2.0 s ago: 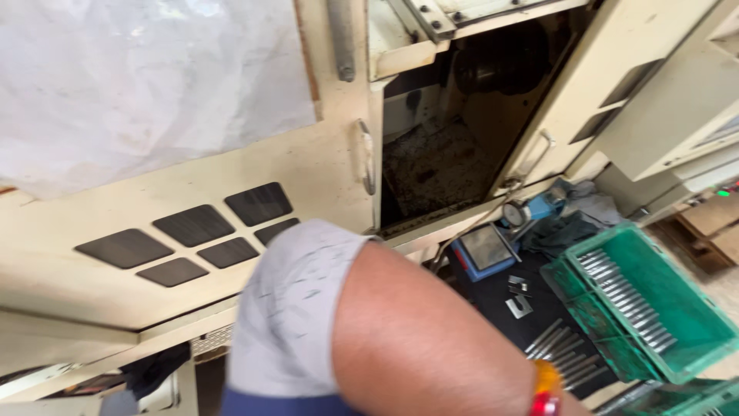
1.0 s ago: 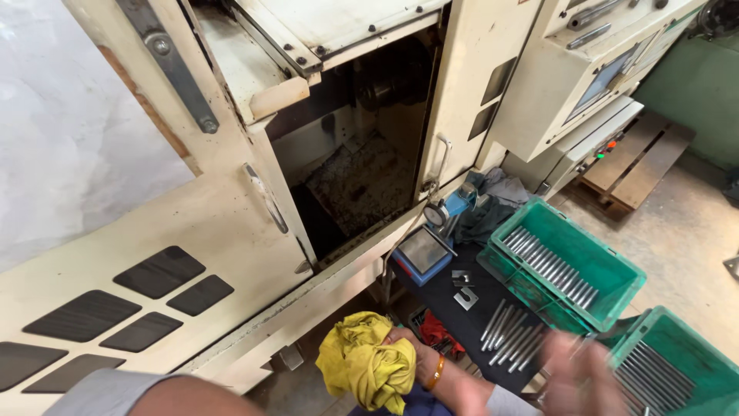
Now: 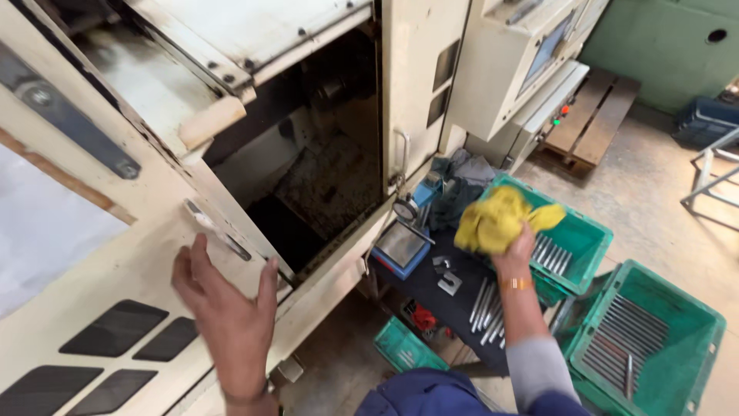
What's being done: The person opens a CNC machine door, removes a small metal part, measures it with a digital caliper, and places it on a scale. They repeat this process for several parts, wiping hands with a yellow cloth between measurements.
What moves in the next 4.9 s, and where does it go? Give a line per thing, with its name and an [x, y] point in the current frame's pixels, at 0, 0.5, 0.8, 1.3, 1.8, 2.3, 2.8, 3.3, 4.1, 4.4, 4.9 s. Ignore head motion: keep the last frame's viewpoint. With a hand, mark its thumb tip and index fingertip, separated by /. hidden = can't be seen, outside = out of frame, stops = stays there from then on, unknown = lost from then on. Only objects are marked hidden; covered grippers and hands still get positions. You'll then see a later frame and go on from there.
yellow cloth: [499, 222] [474, 189] [453, 199] stops
cream sliding machine door: [81, 272] [92, 280] [95, 284] [107, 278] [157, 276] [116, 269] [43, 306] [8, 344] [4, 346] [10, 342] [10, 342]
small steel rod: hidden hidden hidden hidden hidden [490, 292] [388, 368] [381, 360] [369, 368] [364, 365] [374, 373]
left hand: [272, 261]/[196, 234] [244, 225]/[239, 232] [248, 226]/[244, 243] [245, 231]/[240, 250] [240, 231]/[234, 251] [248, 227]/[239, 243] [258, 221]/[249, 236] [260, 215]/[254, 229] [270, 214]/[263, 230] [273, 215]/[265, 226] [276, 214]/[268, 228]
right hand: [522, 214]/[508, 198] [447, 196]/[472, 181] [429, 221]/[445, 201] [470, 215]/[485, 193] [491, 298]/[495, 303] [478, 281]/[490, 289] [381, 378]/[385, 370] [375, 364]/[370, 360] [361, 377]/[349, 366] [358, 370]/[344, 361] [372, 376]/[354, 368]

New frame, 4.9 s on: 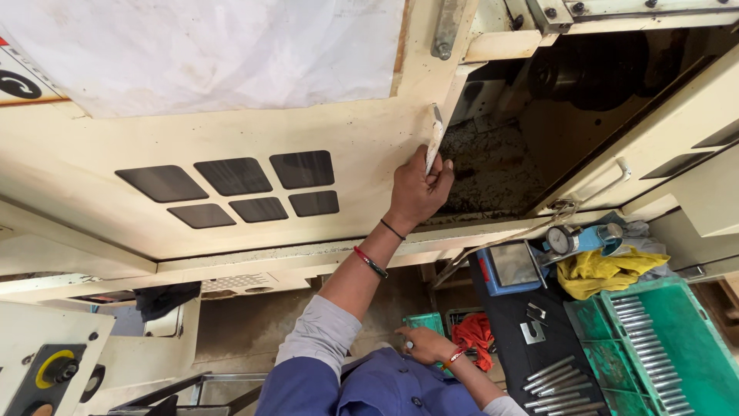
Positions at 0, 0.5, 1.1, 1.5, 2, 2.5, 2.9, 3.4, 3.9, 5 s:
small steel rod: [408, 347] [405, 347] [406, 349] [406, 347] [493, 203] [435, 197] [433, 200] stops
left hand: [450, 164]/[435, 171] [450, 166]/[433, 172] [449, 166]/[432, 173] [447, 166]/[431, 174] [449, 164]/[432, 168] [442, 179]/[431, 147] [447, 178]/[436, 158] [441, 175]/[431, 158] [442, 178]/[429, 157] [436, 178]/[425, 165]
right hand: [405, 348]/[394, 329] [401, 347]/[391, 330] [404, 348]/[393, 330] [403, 345]/[393, 327] [473, 173]/[479, 146] [431, 157]/[426, 138] [430, 164]/[426, 143] [426, 168]/[423, 144] stops

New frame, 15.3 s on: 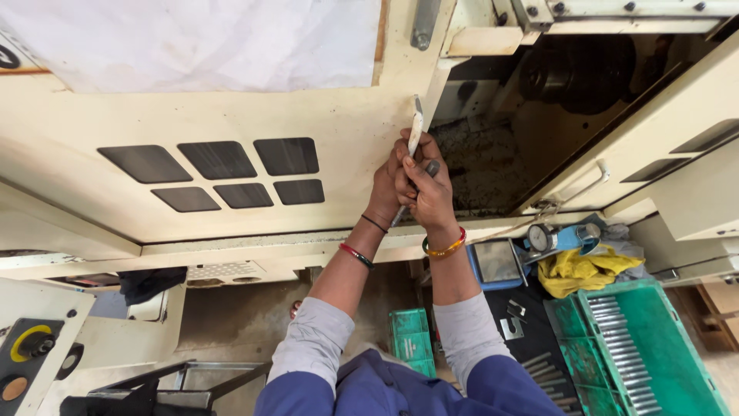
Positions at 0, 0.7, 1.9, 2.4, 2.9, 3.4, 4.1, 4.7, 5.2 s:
cream sliding machine door: [219, 113] [226, 116] outside outside outside outside outside outside outside
small steel rod: [413, 195] [420, 194] [297, 168] [263, 134] [262, 140] [293, 128] [264, 100] [261, 106] [257, 105]
small steel rod: hidden hidden [247, 99] [250, 103] [247, 93] [286, 110] [257, 123] [258, 145] [267, 145]
left hand: [419, 163]/[410, 149] [408, 142]/[428, 158] [121, 210]/[154, 196] [71, 229]/[110, 229] [71, 226]/[106, 228] [70, 224]/[104, 229] [73, 220]/[102, 231] [66, 231]/[103, 236] [68, 230]/[99, 239]
right hand: [407, 160]/[405, 134] [423, 153]/[428, 127] [310, 132]/[313, 135] [249, 73]/[262, 102] [242, 74]/[256, 102] [298, 100]/[316, 96] [253, 87]/[281, 83] [253, 114]/[274, 95] [257, 113]/[270, 96]

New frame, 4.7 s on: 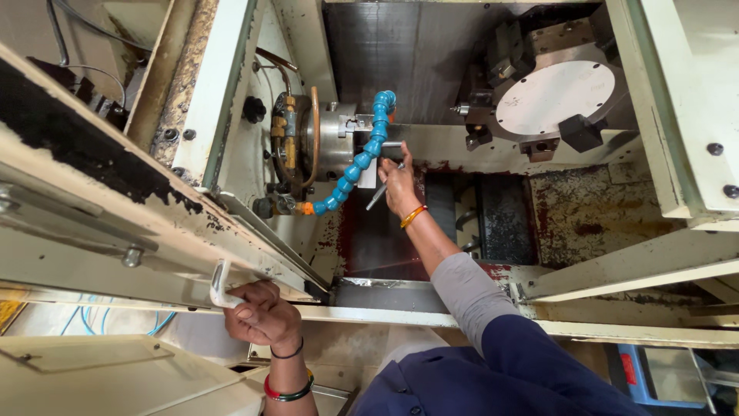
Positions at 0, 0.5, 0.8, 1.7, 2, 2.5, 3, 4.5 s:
cream sliding machine door: [52, 248] [58, 246] [58, 248] [48, 252] [38, 235] [53, 216] [260, 220] [376, 194]
small steel rod: [383, 188] [393, 190] [425, 157] [402, 184] [395, 182] [377, 265] outside [515, 367]
left hand: [239, 312]/[260, 304] [241, 310]/[256, 306] [239, 303]/[258, 294] [242, 296]/[255, 290] [245, 291]/[260, 292] [239, 244]/[256, 243] [339, 211]/[310, 209] [600, 266]/[580, 261]
right hand: [382, 155]/[403, 134] [387, 155]/[400, 136] [446, 109]/[442, 110] [396, 127]/[393, 137] [377, 134]/[378, 137] [338, 228]/[346, 248] outside/[253, 406] [522, 312]/[511, 311]

